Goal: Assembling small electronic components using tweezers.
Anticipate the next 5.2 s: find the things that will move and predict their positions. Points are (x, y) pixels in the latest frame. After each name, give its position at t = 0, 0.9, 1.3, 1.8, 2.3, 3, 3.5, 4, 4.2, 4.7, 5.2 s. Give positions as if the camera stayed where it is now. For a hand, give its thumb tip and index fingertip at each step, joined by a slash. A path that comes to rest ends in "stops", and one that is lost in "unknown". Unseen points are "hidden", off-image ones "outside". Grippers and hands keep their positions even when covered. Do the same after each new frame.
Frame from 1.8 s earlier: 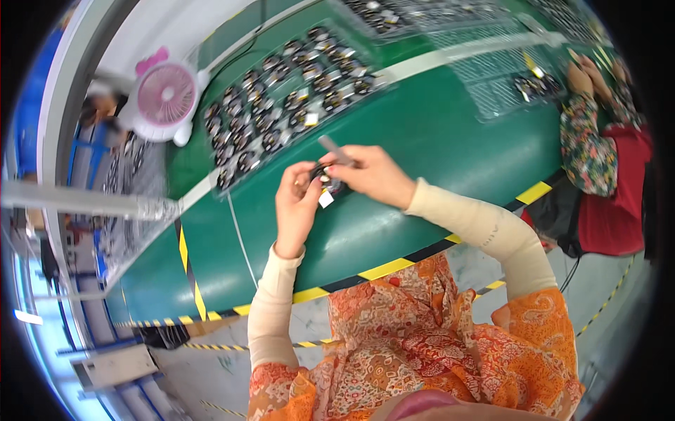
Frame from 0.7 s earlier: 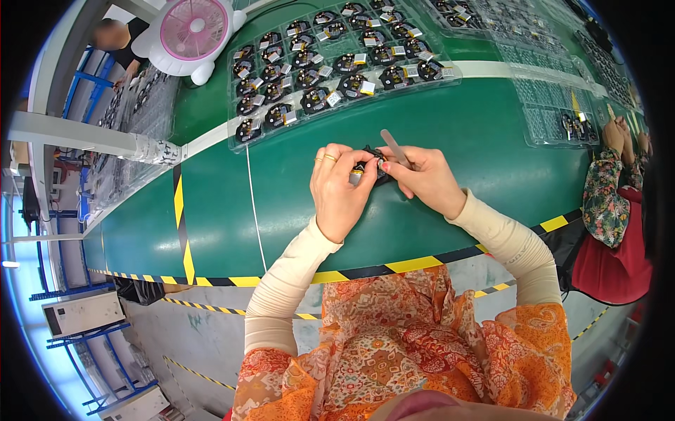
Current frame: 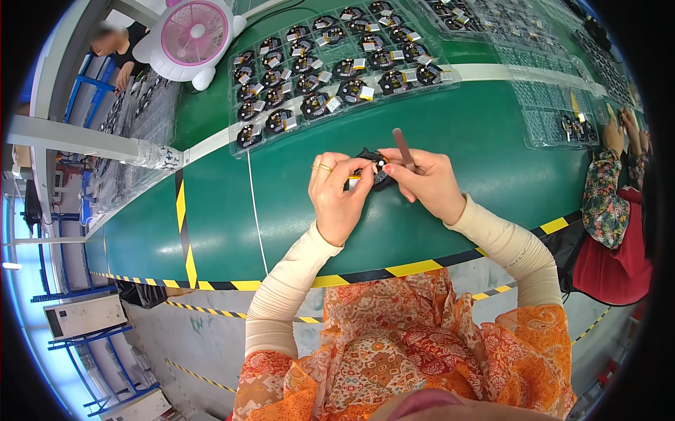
metal tweezers: (405, 154) (404, 159) (407, 159) (405, 158) (406, 154) (388, 156) (385, 154) (382, 153) (396, 153) (401, 164) (405, 157)
left hand: (366, 169)/(363, 166) (366, 169)/(364, 165) (365, 171)/(365, 166) (367, 171)/(362, 158) (364, 168)/(364, 162) (359, 169)/(355, 164) (353, 166)/(345, 145) (355, 163)/(348, 148) (361, 164)/(352, 151) (367, 169)/(365, 155) (365, 170)/(361, 165)
right hand: (391, 166)/(381, 153) (389, 172)/(380, 157) (390, 169)/(389, 174) (391, 170)/(399, 179) (390, 166)/(380, 155) (381, 171)/(381, 169) (382, 171)/(387, 173) (377, 170)/(371, 161) (385, 167)/(377, 155) (389, 175)/(381, 160) (389, 170)/(382, 155)

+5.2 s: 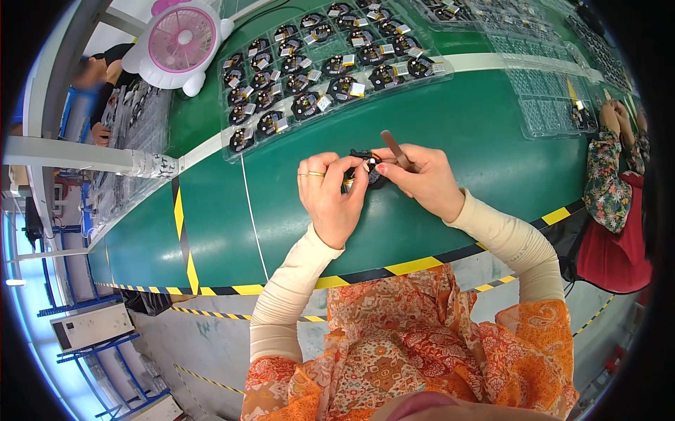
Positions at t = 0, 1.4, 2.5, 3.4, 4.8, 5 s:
metal tweezers: (399, 154) (399, 154) (400, 157) (379, 199) (423, 123) (442, 135)
round black electronic module with battery: (366, 171) (369, 173) (383, 196) (366, 166) (369, 163) (361, 160)
left hand: (359, 168)/(354, 164) (359, 172)/(356, 167) (379, 191)/(374, 170) (360, 168)/(366, 144) (357, 160)/(369, 148) (349, 157)/(362, 146)
right hand: (383, 167)/(375, 152) (386, 173)/(377, 159) (389, 177)/(385, 178) (381, 193)/(371, 182) (413, 129)/(403, 133) (444, 104)/(415, 118)

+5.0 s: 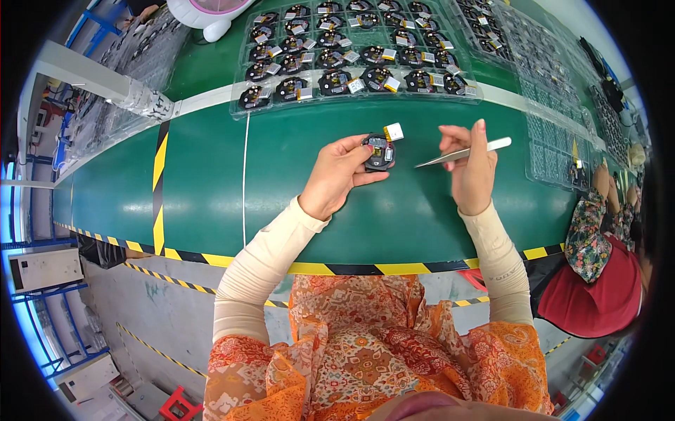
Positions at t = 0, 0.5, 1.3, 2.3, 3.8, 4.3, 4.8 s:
metal tweezers: (464, 153) (420, 155) (418, 166) (425, 155) (429, 154) (411, 174) (393, 194)
right hand: (476, 125)/(442, 129) (420, 149)/(406, 145) (409, 164)/(399, 153) (423, 149)/(412, 142) (426, 148)/(415, 142) (411, 166)/(396, 162) (389, 186)/(383, 195)

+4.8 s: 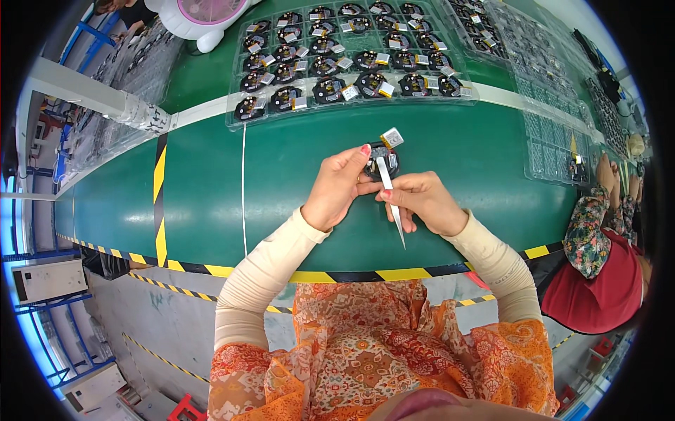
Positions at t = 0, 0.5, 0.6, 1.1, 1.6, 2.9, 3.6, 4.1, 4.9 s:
metal tweezers: (390, 200) (389, 198) (388, 197) (534, 337) (554, 392) (416, 152) (409, 160) (429, 150) (406, 170)
round black electronic module with battery: (381, 161) (379, 155) (381, 156) (358, 149) (361, 144) (374, 167) (373, 173) (353, 139) (343, 41)
left hand: (361, 143)/(384, 151) (362, 141)/(385, 150) (364, 143)/(385, 153) (340, 129)/(362, 137) (367, 150)/(371, 127) (374, 162)/(373, 145) (375, 166)/(368, 153) (351, 138)/(348, 104) (348, 40)/(354, 39)
right hand: (386, 193)/(380, 202) (384, 194)/(380, 203) (383, 193)/(377, 202) (495, 397)/(458, 378) unknown

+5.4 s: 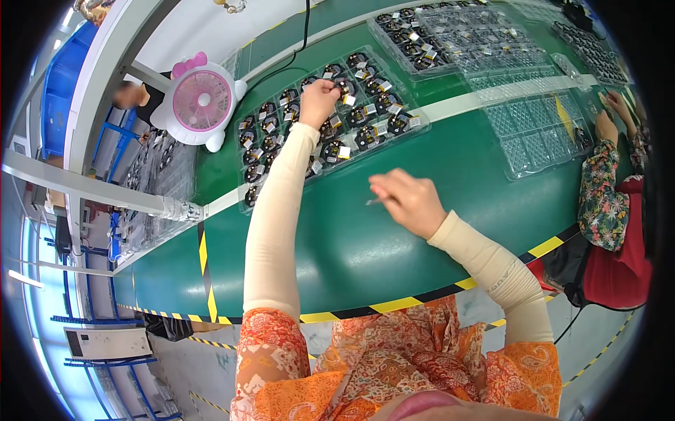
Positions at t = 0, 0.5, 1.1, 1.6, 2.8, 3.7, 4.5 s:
metal tweezers: (382, 198) (397, 184) (396, 203) (402, 198) (403, 204) stops
round black electronic module with battery: (343, 89) (369, 207) (362, 209) (363, 209) (363, 216) (364, 218) (366, 221)
left hand: (337, 89)/(333, 87) (358, 202)/(354, 198) (359, 208)/(353, 208) (359, 208)/(354, 204) (356, 211)/(350, 207) (356, 212)/(349, 208) (362, 214)/(358, 196)
right hand: (378, 191)/(376, 184) (376, 193)/(370, 189) (374, 209)/(371, 196) (377, 205)/(370, 198) (380, 213)/(372, 204) stops

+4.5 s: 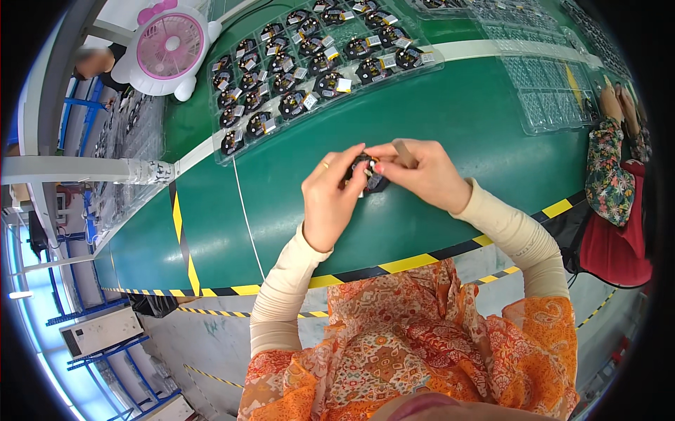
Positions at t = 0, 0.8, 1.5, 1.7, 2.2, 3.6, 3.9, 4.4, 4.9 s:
metal tweezers: (407, 157) (410, 147) (408, 138) (399, 145) (399, 147) (396, 146) (399, 142) (406, 142) (408, 142)
round black electronic module with battery: (368, 174) (370, 162) (358, 155) (360, 155) (355, 152) (358, 152) (361, 154) (362, 152) (367, 156)
left hand: (361, 165)/(357, 144) (358, 158)/(366, 144) (349, 154)/(361, 141) (349, 152)/(361, 143) (345, 150)/(355, 141) (349, 151)/(355, 141) (351, 152)/(355, 141) (354, 155)/(357, 141) (357, 158)/(359, 144)
right hand: (383, 169)/(373, 152) (393, 141)/(387, 135) (415, 115)/(394, 134) (387, 142)/(376, 138) (393, 144)/(379, 133) (390, 146)/(379, 136) (396, 139)/(384, 132) stops

